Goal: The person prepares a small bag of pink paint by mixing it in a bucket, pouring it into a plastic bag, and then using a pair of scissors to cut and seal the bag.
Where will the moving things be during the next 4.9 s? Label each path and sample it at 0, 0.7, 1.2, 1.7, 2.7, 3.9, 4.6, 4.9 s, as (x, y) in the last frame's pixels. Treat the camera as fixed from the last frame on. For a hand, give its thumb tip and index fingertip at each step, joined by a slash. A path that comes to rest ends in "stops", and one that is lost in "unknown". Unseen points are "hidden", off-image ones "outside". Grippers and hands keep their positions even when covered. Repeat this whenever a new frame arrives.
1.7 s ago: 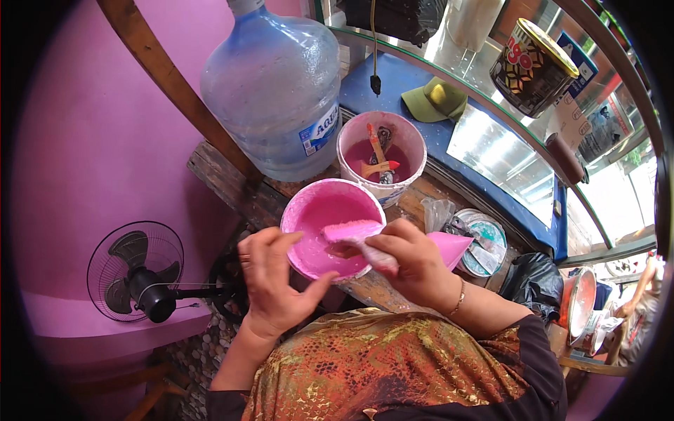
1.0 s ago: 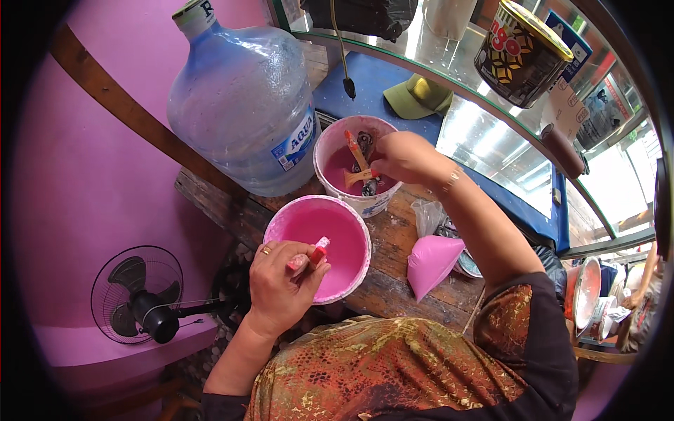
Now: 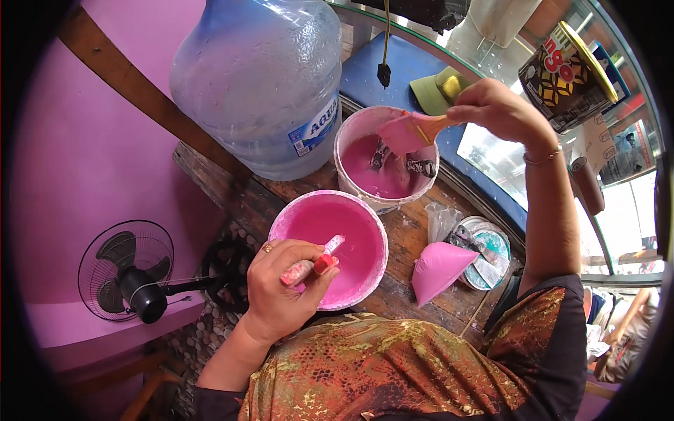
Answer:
pair of paint-stained brushes: (315, 264) (313, 268) (306, 272) (304, 276) (311, 271) (306, 277) (304, 260) (306, 262)
wooden paintbrush with red tip: (419, 128) (387, 129) (386, 152) (385, 174) (358, 148) hidden hidden (428, 150)
left hand: (332, 268)/(322, 259) (334, 272)/(324, 267) (326, 277)/(314, 274) (324, 278)/(312, 276) (331, 278)/(318, 270) (327, 282)/(313, 275) (325, 266)/(314, 259) (327, 269)/(314, 259)
right hand: (451, 116)/(462, 118) (375, 172)/(380, 170) (384, 161)/(390, 159) (385, 167)/(388, 169) (373, 134)/(376, 135) (397, 169)/(405, 162) (414, 166)/(417, 166) (416, 182)/(421, 180)

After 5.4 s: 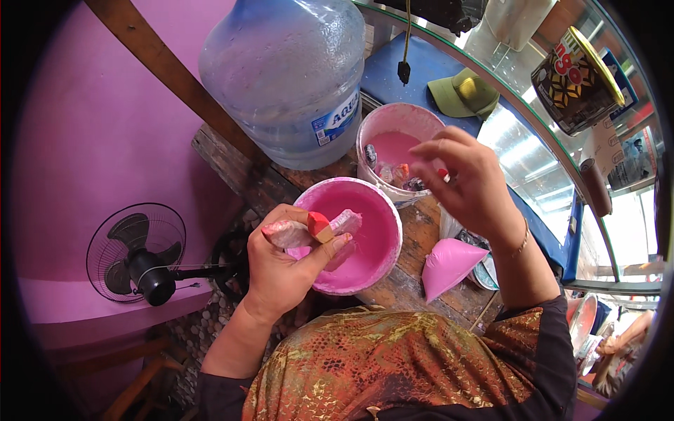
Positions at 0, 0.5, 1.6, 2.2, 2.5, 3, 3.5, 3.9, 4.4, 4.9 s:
pair of paint-stained brushes: (316, 229) (329, 217) (461, 173) stops
Avitex bucket with bright pink interior: (345, 235) (345, 235) (345, 235) (345, 236) (346, 232) (347, 230) (348, 225) (341, 231) (327, 229) (338, 203)
white bucket with pale pink interior: (402, 152) (402, 152) (402, 152) (408, 153) (420, 164) (435, 177) stops
left hand: (341, 243)/(324, 231) (350, 245)/(296, 168) (279, 257)/(284, 253) (293, 255)/(296, 257) (296, 249)/(297, 250) (278, 216)/(289, 224) (283, 234)/(303, 237) (281, 247)/(304, 248) (232, 238)/(263, 237) (219, 197)/(259, 198)
right hand: (417, 179)/(417, 163) (335, 248)/(320, 206) (450, 123)/(471, 113) (442, 167)/(443, 168) (450, 186)/(452, 186) (437, 256)/(456, 233) (342, 295)/(344, 283) (319, 288)/(328, 285) (313, 309)/(329, 302) (357, 242)/(395, 241)

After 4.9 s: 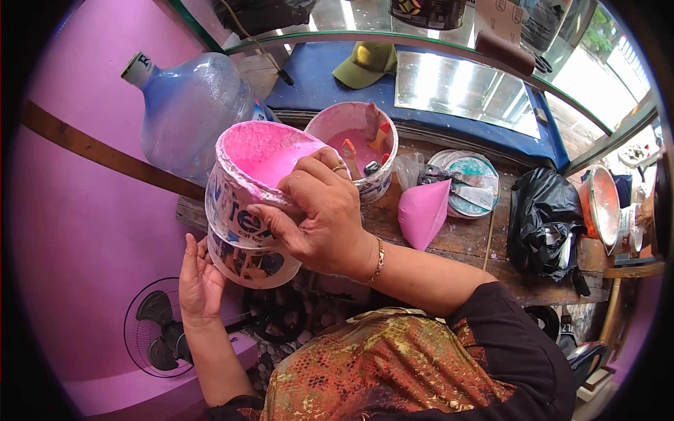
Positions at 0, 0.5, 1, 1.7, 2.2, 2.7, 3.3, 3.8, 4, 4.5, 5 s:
Avitex bucket with bright pink interior: (268, 202) (271, 189) (267, 187) (266, 183) (267, 184) (266, 181) (268, 178) (272, 175) (273, 172) (282, 162) (296, 150)
left hand: (186, 237)/(217, 228) (183, 224)/(220, 219) (171, 226)/(206, 219) (165, 221)/(201, 214) (165, 223)/(201, 215) (167, 222)/(201, 213) (164, 219)/(196, 205) (162, 217)/(194, 200) (161, 215)/(192, 196) (162, 207)/(189, 182) (168, 188)/(200, 152)
right hand: (257, 214)/(286, 200) (271, 187)/(303, 178) (271, 184)/(305, 176) (286, 177)/(301, 159) (289, 175)/(318, 169) (298, 167)/(308, 153) (307, 153)/(319, 151) (318, 143)/(327, 153) (324, 136)/(330, 151) (352, 126)/(344, 143) (382, 120)/(365, 126)

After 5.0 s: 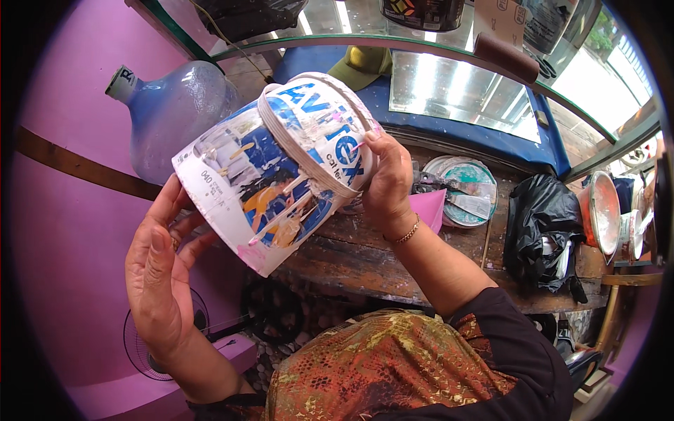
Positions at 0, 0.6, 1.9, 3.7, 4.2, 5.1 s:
Avitex bucket with bright pink interior: (279, 171) (287, 164) (281, 262) (287, 252) stops
plastic bag of pink paint: (428, 209) (428, 209) (428, 209) (411, 272) (269, 367) (334, 343)
left hand: (146, 227)/(180, 177) (164, 234)/(191, 173) (245, 300)/(278, 287) (246, 347)/(249, 337) (220, 396)/(199, 380) (314, 359)/(311, 355)
right hand: (372, 133)/(353, 139) (383, 121)/(366, 120) (310, 321)/(304, 313) (426, 259)/(429, 259) (250, 387)/(241, 385) (328, 357)/(325, 354)

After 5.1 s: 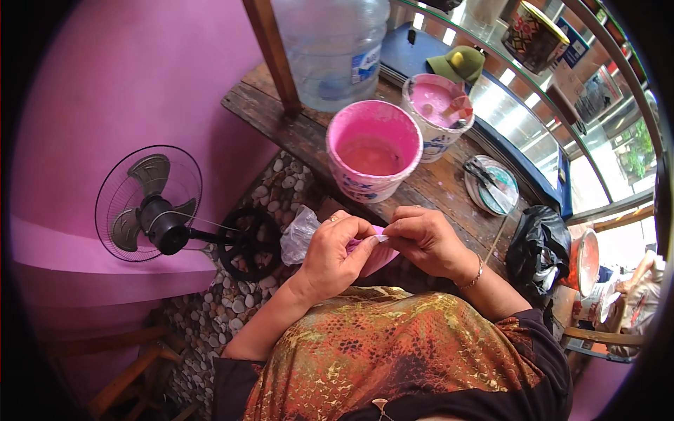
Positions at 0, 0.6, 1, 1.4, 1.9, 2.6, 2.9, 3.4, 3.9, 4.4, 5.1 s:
plastic bag of pink paint: (372, 250) (442, 230) (435, 229) (433, 224) (437, 226) (440, 221) (440, 220) (440, 221) (443, 220) (439, 223) (440, 226)
narrow putty knife with dark handle: (497, 182) (497, 182) (497, 182) (497, 182) (497, 182) (483, 173) (487, 180) (499, 173) (496, 169) (505, 183) (505, 183)
left hand: (373, 241)/(372, 236) (445, 209)/(444, 210) (433, 206)/(432, 207) (431, 201)/(432, 203) (431, 208)/(431, 209) (434, 224)/(432, 221) (433, 221)/(429, 218) (434, 219)/(431, 218) (439, 217)/(436, 215) (437, 216)/(435, 212) (441, 216)/(437, 208)
right hand: (386, 245)/(386, 239) (454, 214)/(453, 208) (440, 208)/(444, 206) (437, 199)/(439, 196) (445, 205)/(445, 202) (480, 184)/(489, 176) (482, 188)/(489, 181) (494, 181)/(497, 175) (486, 179)/(490, 176) (444, 221)/(442, 212) (445, 219)/(447, 213)

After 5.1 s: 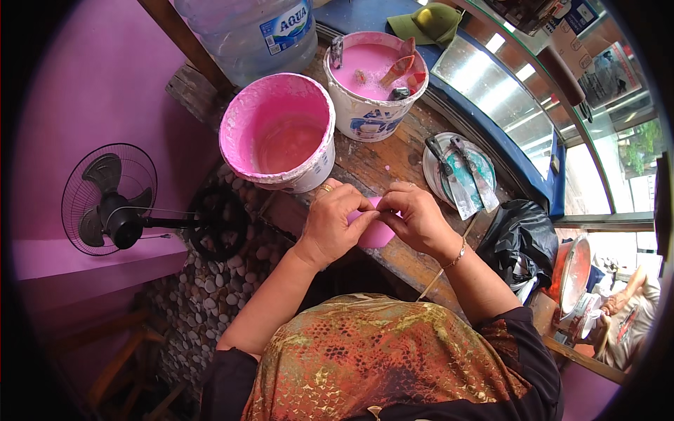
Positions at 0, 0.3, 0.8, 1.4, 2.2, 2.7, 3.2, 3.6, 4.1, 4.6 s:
plastic bag of pink paint: (374, 226) (381, 224) (390, 203) (399, 179) (397, 178) (398, 175) (397, 174) (397, 177) (402, 175) (403, 178)
wide putty knife with black handle: (451, 180) (451, 180) (451, 180) (463, 166) (452, 197) (427, 223) (408, 218) (447, 187) (412, 191) (420, 183)
left hand: (372, 216)/(367, 206) (375, 214)/(365, 213) (420, 183)/(412, 183) (382, 188)/(377, 188) (378, 183)/(380, 181) (376, 189)/(378, 187) (377, 191)/(379, 189) (383, 195)/(385, 191) (388, 186)/(386, 184) (386, 183)/(387, 181)
right hand: (380, 219)/(382, 212) (387, 221)/(392, 212) (451, 167)/(460, 164) (454, 163)/(461, 158) (466, 249)/(469, 230) (440, 255)/(447, 235) (414, 250)/(423, 235) (441, 223)/(450, 214) (410, 218)/(414, 226) (415, 216)/(416, 211)

